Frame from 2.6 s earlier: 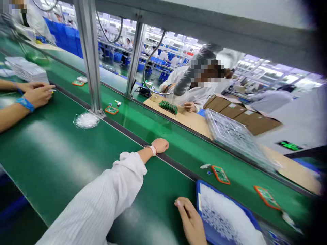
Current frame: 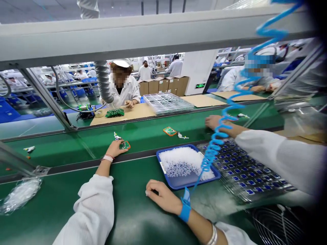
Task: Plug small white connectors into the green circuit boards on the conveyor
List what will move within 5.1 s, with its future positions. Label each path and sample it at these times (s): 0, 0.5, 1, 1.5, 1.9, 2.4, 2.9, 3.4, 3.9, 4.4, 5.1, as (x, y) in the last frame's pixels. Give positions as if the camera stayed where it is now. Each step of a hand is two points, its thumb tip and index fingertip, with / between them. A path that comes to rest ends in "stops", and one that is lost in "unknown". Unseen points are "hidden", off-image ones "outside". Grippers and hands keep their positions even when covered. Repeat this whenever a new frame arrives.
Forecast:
green circuit board in orange case: (124, 146) (126, 148) (143, 177) (141, 187) (140, 189) (141, 190) (142, 187) (142, 184) (137, 186) (140, 187) (128, 147)
left hand: (127, 150)/(125, 142) (131, 151)/(125, 143) (146, 187)/(145, 172) (146, 183)/(147, 181) (144, 183)/(145, 186) (143, 183)/(144, 187) (148, 201)/(146, 183) (148, 198)/(146, 181) (145, 182)/(147, 184) (145, 180)/(145, 184) (132, 152)/(126, 142)
right hand: (147, 192)/(150, 199) (194, 169)/(196, 173) (192, 174)/(192, 178) (166, 176)/(167, 179) (147, 183)/(147, 188) (148, 183)/(148, 188) (187, 171)/(189, 176) (189, 177)/(192, 182) (147, 181)/(147, 185) (148, 181)/(149, 185) (150, 175)/(152, 179)

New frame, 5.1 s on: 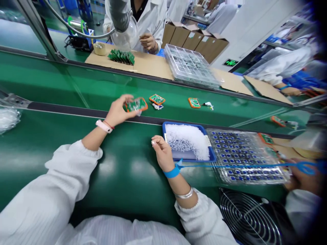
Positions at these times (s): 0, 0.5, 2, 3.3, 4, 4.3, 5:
green circuit board in orange case: (136, 105) (115, 98) (32, 88) stops
green circuit board in orange case: (157, 99) (157, 99) (148, 141) (138, 155) (140, 154) stops
left hand: (138, 112)/(133, 98) (135, 101)/(133, 97) (139, 148)/(141, 144) (141, 147)/(141, 150) (141, 147)/(142, 146) (141, 147)/(142, 147) (143, 145)/(142, 147)
right hand: (153, 141)/(152, 144) (149, 142)/(149, 145) (193, 148)/(193, 151) (145, 148)/(144, 152) (193, 144)/(192, 146) (193, 148)/(191, 151) (178, 146)/(176, 148)

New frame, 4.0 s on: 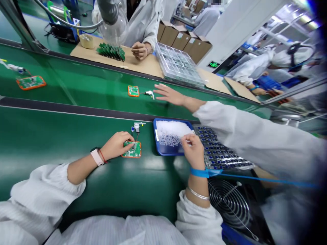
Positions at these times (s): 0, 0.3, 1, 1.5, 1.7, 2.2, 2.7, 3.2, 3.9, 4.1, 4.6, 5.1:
green circuit board in orange case: (132, 150) (135, 149) (133, 150) (131, 150) (131, 150) (134, 149) (140, 149) (146, 90) (117, 95) (105, 88) stops
green circuit board in orange case: hidden hidden (195, 112) (195, 112) (195, 112) (195, 112) (195, 112) (195, 112) (195, 112) (195, 112) (195, 112) (153, 96)
left hand: (133, 144)/(134, 143) (134, 144)/(134, 144) (135, 142)/(135, 144) (136, 145)/(136, 148) (134, 145)/(135, 148) (133, 142)/(134, 146) (132, 160)/(137, 143) (132, 98)/(123, 86) (122, 103)/(122, 94) (127, 106)/(127, 99) (156, 109)/(154, 104) (128, 93)/(125, 89)
right hand: (182, 139)/(181, 141) (182, 143)/(181, 146) (169, 141)/(167, 144) (139, 146)/(138, 149) (138, 146)/(138, 149) (138, 144)/(138, 147) (177, 138)/(176, 139) (181, 144)/(179, 144) (183, 142)/(182, 143) (184, 142)/(183, 143) (186, 137)/(188, 134) (189, 137)/(187, 135)

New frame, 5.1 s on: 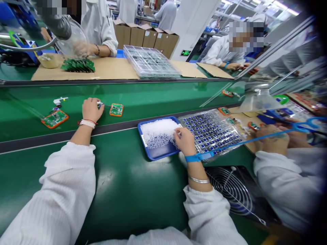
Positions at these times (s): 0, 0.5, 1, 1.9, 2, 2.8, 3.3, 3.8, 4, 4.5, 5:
green circuit board in orange case: (117, 110) (113, 110) (122, 114) (119, 146) (119, 150) (114, 156) (110, 153) (97, 161) (94, 161) (95, 164) (100, 173)
left hand: (105, 106)/(101, 102) (116, 114)/(107, 106) (114, 121)/(108, 110) (112, 155)/(112, 141) (112, 159)/(113, 144) (110, 166)/(111, 151) (109, 162)/(108, 147) (111, 166)/(112, 151) (111, 166)/(112, 152) (110, 166)/(111, 151) (112, 172)/(115, 156)
right hand: (176, 133)/(174, 132) (178, 135)/(176, 135) (172, 143)/(170, 144) (176, 144)/(171, 146) (177, 144)/(172, 145) (176, 144)/(171, 145) (176, 146)/(176, 149) (177, 148)/(177, 150) (177, 147)/(177, 150) (173, 145)/(173, 148) (172, 146)/(173, 150)

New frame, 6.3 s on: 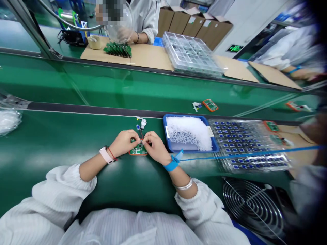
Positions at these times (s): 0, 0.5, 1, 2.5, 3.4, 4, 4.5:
green circuit board in orange case: (138, 148) (143, 146) (141, 147) (141, 93) (132, 88) stops
green circuit board in orange case: (210, 105) (210, 105) (210, 105) (210, 105) (169, 99) (162, 115) (149, 140)
left hand: (140, 141)/(139, 144) (142, 156)/(143, 141) (142, 158)/(143, 142) (135, 91)/(136, 94) (172, 104)/(163, 105) (147, 110)/(142, 109) (144, 151)/(146, 135)
right hand: (143, 142)/(143, 146) (197, 143)/(196, 146) (195, 142)/(195, 146) (174, 131)/(172, 134) (201, 127)/(198, 129) (195, 142)/(194, 144) (193, 142)/(192, 146)

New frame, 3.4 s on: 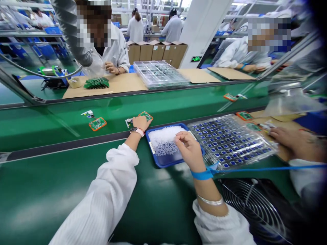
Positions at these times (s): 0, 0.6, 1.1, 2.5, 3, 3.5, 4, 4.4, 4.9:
green circuit board in orange case: (146, 118) (135, 137) (131, 163) (131, 172) (133, 172) (131, 173) (132, 173) (131, 173) (112, 118)
left hand: (152, 120)/(145, 122) (128, 132)/(124, 132) (133, 174)/(132, 157) (135, 172)/(133, 165) (138, 183)/(136, 164) (134, 166)/(136, 167) (133, 164)/(135, 168) (136, 183)/(135, 162) (118, 120)/(109, 112)
right hand: (175, 138)/(175, 140) (181, 151)/(180, 154) (180, 152)/(180, 156) (157, 154)/(156, 157) (180, 151)/(181, 155) (136, 165)/(135, 169) (138, 164)/(138, 168) (146, 159)/(145, 163) (187, 143)/(188, 142)

